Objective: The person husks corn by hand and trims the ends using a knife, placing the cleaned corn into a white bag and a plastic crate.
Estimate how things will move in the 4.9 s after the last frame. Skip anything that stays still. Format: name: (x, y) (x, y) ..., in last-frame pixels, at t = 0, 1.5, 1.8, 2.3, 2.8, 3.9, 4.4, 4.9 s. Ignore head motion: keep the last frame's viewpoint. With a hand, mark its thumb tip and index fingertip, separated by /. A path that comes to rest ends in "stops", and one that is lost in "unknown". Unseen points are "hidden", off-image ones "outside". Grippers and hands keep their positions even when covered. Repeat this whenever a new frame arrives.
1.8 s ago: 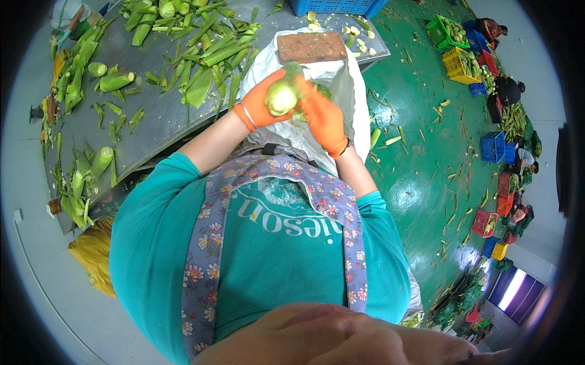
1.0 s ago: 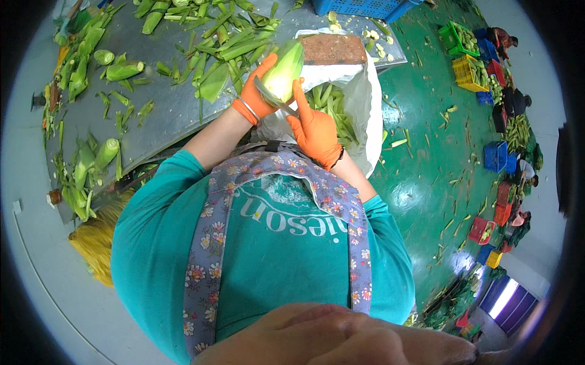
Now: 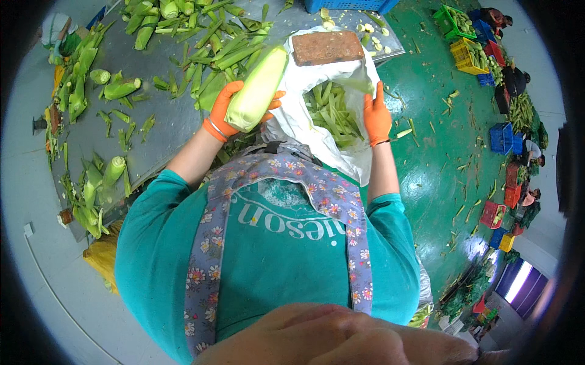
small knife: hidden (355, 86) (390, 101) (338, 86) (357, 84) (324, 84) (351, 71) (344, 85)
ear of corn: (257, 89) (295, 84) (277, 66) (305, 85) (291, 78) (290, 65) (265, 70) (288, 76)
left hand: (244, 80)/(275, 83) (301, 80)/(299, 76) (265, 56)/(269, 48) (302, 89)/(306, 58) (291, 73)/(292, 54) (278, 39)/(290, 32) (247, 42)/(258, 41) (282, 79)/(294, 49)
right hand: (359, 92)/(373, 77) (333, 101)/(334, 96) (364, 105)/(365, 102) (326, 89)/(328, 78) (348, 88)/(344, 93) (307, 110)/(306, 103) (334, 90)/(347, 74) (328, 90)/(326, 93)

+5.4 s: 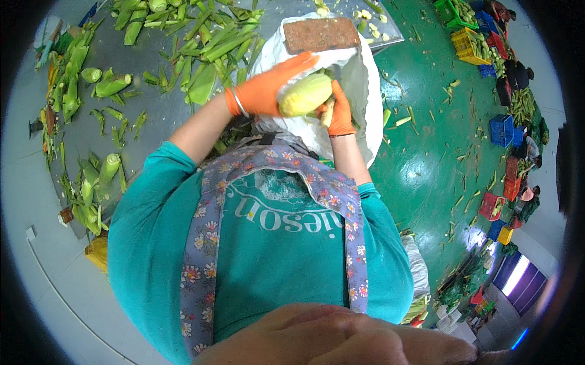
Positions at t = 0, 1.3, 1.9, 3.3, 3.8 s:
small knife: (329, 111) (330, 109) (351, 98) (256, 88) hidden
ear of corn: (305, 95) (303, 122) (283, 81) (237, 120) (200, 159)
left hand: (295, 105)/(312, 64) (315, 132)/(323, 110) (267, 57)/(286, 55) (234, 134)/(222, 115) (208, 153)/(196, 148)
right hand: (334, 82)/(322, 82) (334, 114)/(335, 110) (332, 116)/(334, 95) (239, 127)/(241, 82) (259, 125)/(239, 91)

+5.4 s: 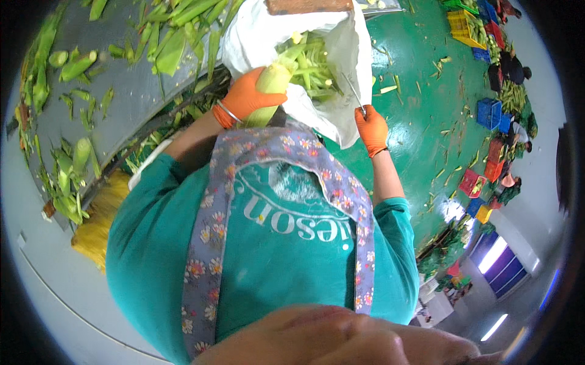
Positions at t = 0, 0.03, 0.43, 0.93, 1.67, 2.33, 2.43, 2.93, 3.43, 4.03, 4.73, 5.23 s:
small knife: (356, 99) (354, 97) (330, 84) (308, 83) (295, 84) (300, 77) (336, 84) (323, 69) (303, 82) (264, 57) (278, 66) (240, 18)
ear of corn: (267, 94) (268, 94) (271, 92) (270, 98) (266, 97) (284, 76) (280, 72) (245, 75) (165, 169) hidden hidden hidden
left hand: (285, 99)/(280, 78) (285, 97)/(281, 76) (289, 96)/(291, 54) (288, 107)/(291, 85) (278, 110)/(282, 81) (297, 91)/(290, 66) (290, 86)/(280, 61) (259, 82)/(244, 59) (169, 162)/(158, 168) (64, 52)/(56, 49) outside outside
right hand: (351, 113)/(359, 108) (350, 111)/(357, 105) (331, 94)/(331, 79) (329, 100)/(327, 86) (318, 102)/(319, 89) (322, 96)/(324, 83) (343, 96)/(346, 87) (331, 85)/(334, 75) (301, 89)/(301, 79) (269, 80)/(271, 64) (276, 89)/(280, 83) (250, 36)/outside

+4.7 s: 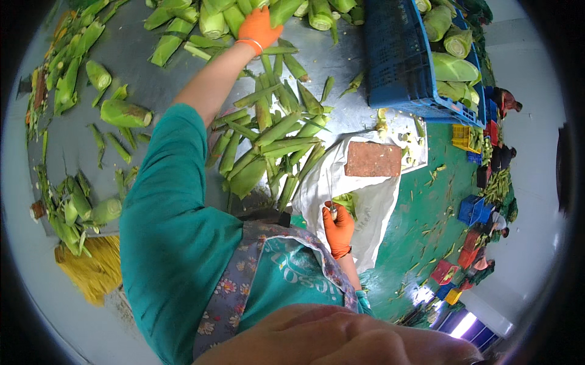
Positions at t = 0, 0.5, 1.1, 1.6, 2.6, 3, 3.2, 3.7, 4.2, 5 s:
small knife: (331, 196) (331, 175) (335, 200) (347, 198) (365, 195) (396, 195) (397, 186) (363, 186) (359, 169) (349, 163)
ear of corn: (284, 9) (313, 92) (336, 196) (328, 214) (331, 217) (339, 211) (339, 220) (218, 221) (199, 219) hidden
left hand: (277, 28)/(257, 8) (310, 73)/(325, 79) (337, 190)/(348, 180) (318, 215)/(338, 204) (325, 222)/(331, 209) (341, 221)/(348, 191) (338, 220)/(356, 194) (222, 223)/(208, 212) (197, 228)/(195, 229) (241, 62)/(239, 57)
right hand: (326, 212)/(329, 208) (332, 188)/(348, 166) (345, 215)/(359, 196) (375, 209)/(381, 194) (346, 214)/(348, 204) (370, 212)/(375, 204) (373, 199)/(379, 192) (353, 186)/(354, 183) (352, 173)/(354, 169) (347, 175)/(351, 169)

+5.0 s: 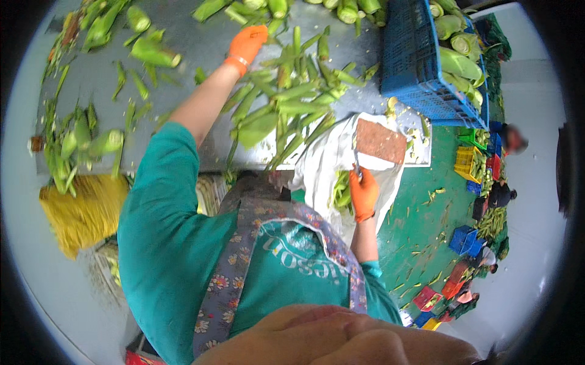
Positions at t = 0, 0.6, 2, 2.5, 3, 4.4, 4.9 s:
small knife: (356, 162) (350, 177) (362, 200) (361, 196) (360, 194) (374, 183) (379, 190)
ear of corn: hidden (269, 44) (354, 193) (337, 197) (325, 207) (350, 178) (352, 189)
left hand: (265, 34)/(264, 30) (249, 42)/(247, 25) (359, 182)/(369, 178) (333, 182)/(351, 190) (332, 222)/(343, 200) (356, 185)/(357, 166) (349, 202)/(362, 177)
right hand: (353, 175)/(358, 169) (343, 192)/(348, 187) (358, 217)/(378, 201) (376, 199)/(377, 190) (337, 210)/(342, 196) (355, 194)/(361, 185) (361, 194)/(361, 189)

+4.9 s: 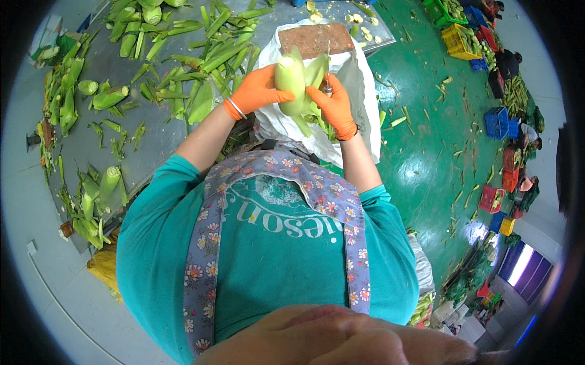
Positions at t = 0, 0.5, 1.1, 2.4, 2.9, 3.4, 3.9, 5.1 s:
small knife: (328, 75) (333, 87) (321, 71) (334, 85) (308, 115) (298, 119) (339, 128) (300, 116)
ear of corn: (290, 85) (286, 84) (285, 75) (266, 67) (269, 124) (279, 129) (293, 115) (288, 129)
left hand: (293, 97)/(296, 70) (278, 63)/(282, 59) (284, 66)/(291, 48) (243, 63)/(257, 52) (274, 139)/(281, 115) (285, 146)/(287, 122) (290, 132)/(302, 100) (303, 133)/(306, 118)
right hand: (312, 88)/(310, 84) (333, 79)/(325, 75) (300, 69)/(298, 62) (316, 93)/(317, 88) (305, 127)/(304, 112) (307, 127)/(304, 111) (333, 110)/(322, 114) (314, 129)/(318, 123)

